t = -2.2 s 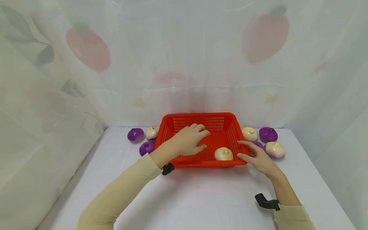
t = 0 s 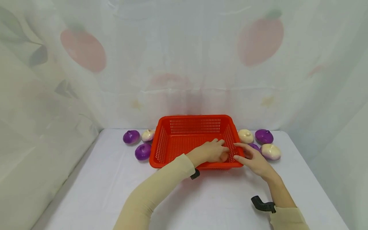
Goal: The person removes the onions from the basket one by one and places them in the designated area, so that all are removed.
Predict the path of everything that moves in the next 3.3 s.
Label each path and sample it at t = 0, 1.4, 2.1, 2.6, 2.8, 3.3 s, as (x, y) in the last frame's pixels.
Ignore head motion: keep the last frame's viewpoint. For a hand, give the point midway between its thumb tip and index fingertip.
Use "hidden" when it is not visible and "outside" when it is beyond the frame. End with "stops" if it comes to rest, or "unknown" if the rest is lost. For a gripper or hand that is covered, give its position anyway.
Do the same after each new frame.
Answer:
white onion: (222, 156) (195, 150) (171, 143) (149, 140) (141, 140) (129, 144)
left hand: (223, 158) (196, 152) (171, 145) (148, 141) (141, 140) (129, 144)

